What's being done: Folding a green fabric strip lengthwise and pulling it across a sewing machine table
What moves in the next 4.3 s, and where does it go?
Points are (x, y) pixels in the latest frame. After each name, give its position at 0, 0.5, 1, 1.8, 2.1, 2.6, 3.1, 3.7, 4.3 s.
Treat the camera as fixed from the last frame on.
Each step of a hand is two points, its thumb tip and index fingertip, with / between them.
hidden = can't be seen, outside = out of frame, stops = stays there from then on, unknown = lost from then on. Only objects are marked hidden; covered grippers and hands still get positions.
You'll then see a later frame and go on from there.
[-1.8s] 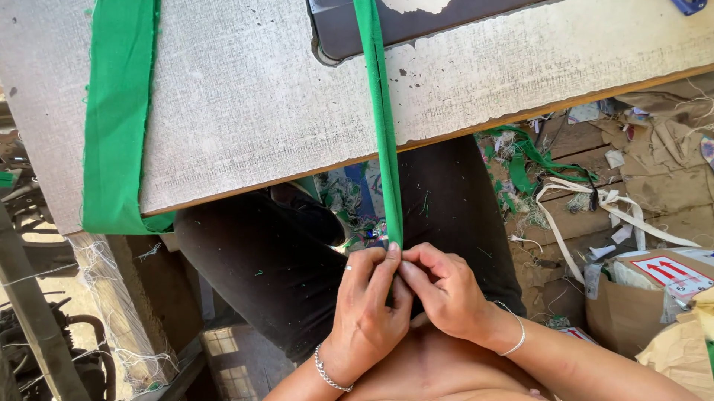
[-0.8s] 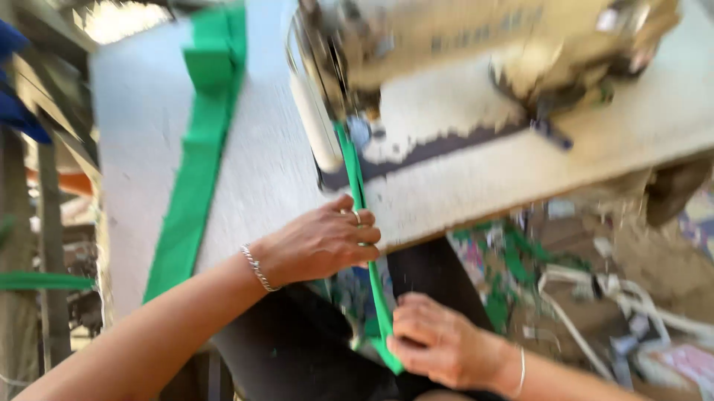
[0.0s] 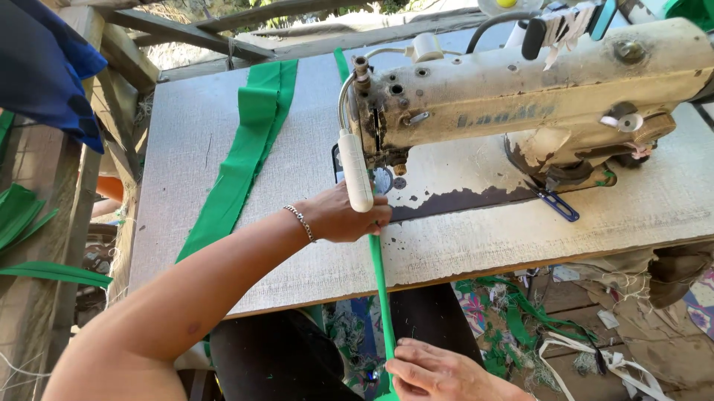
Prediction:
narrow folded green fabric strip: (376, 251) (381, 258) (381, 264) (383, 268) (384, 264) (382, 264) (380, 272) (374, 252) (376, 249)
left hand: (380, 230)/(374, 227) (369, 284)/(383, 263) (384, 306)/(392, 305) (386, 295)/(378, 291) (390, 251)/(378, 209) (387, 344)/(397, 308) (378, 255)/(381, 232) (378, 250)/(379, 223) (358, 249)/(370, 242)
right hand: (394, 380)/(387, 366) (398, 388)/(399, 388) (403, 395)/(398, 389) (402, 389)/(397, 387) (399, 390)/(402, 392) (403, 390)/(393, 387) (401, 394)/(393, 389) (394, 347)/(382, 344) (392, 350)/(386, 345)

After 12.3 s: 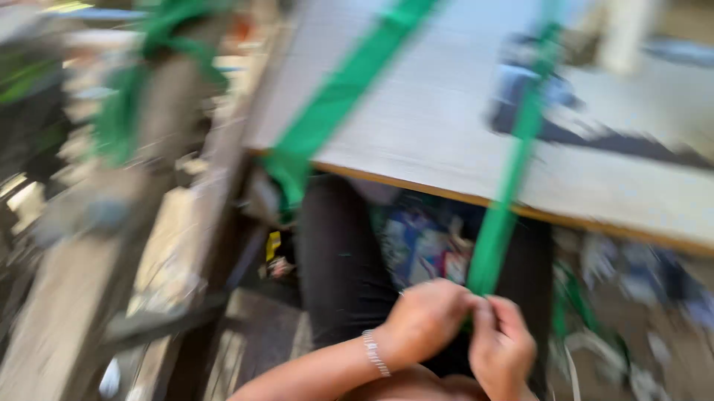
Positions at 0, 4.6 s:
narrow folded green fabric strip: (515, 167) (455, 132)
left hand: (473, 304)/(467, 312) (453, 257)/(468, 223)
right hand: (487, 303)/(483, 302) (436, 310)/(427, 305)

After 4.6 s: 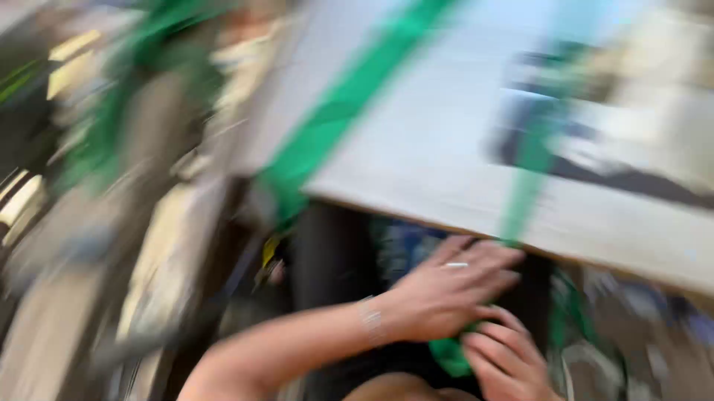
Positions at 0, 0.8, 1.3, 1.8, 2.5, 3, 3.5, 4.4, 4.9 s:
narrow folded green fabric strip: (527, 184) (576, 236) (586, 231) (574, 231) (547, 227) (599, 193) (580, 208) (563, 230) (538, 245)
left hand: (502, 315)/(524, 282) (567, 222)/(600, 204) (534, 343)/(554, 337) (584, 201)/(609, 166) (529, 239)/(533, 237) (589, 140)/(582, 134) (605, 108)/(614, 101) (609, 10)/(633, 23) unknown
right hand: (475, 372)/(466, 361) (514, 374)/(519, 386) (534, 379)/(521, 370) (517, 369)/(507, 360) (539, 365)/(514, 343) unknown

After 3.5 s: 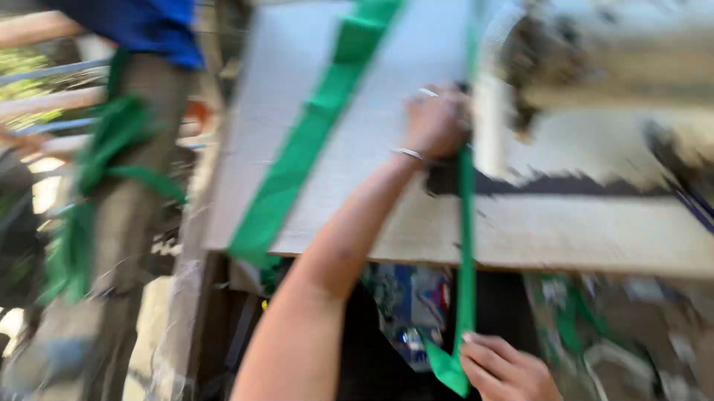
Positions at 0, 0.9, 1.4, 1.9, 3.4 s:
narrow folded green fabric strip: (466, 212) (459, 237) (446, 256) (448, 242) (457, 208)
left hand: (458, 119)/(464, 111) (429, 44)/(451, 49) unknown
right hand: (473, 372)/(462, 362) (461, 280)/(456, 279) (470, 221)/(462, 228) (456, 178)/(459, 176) (446, 361)/(449, 338)

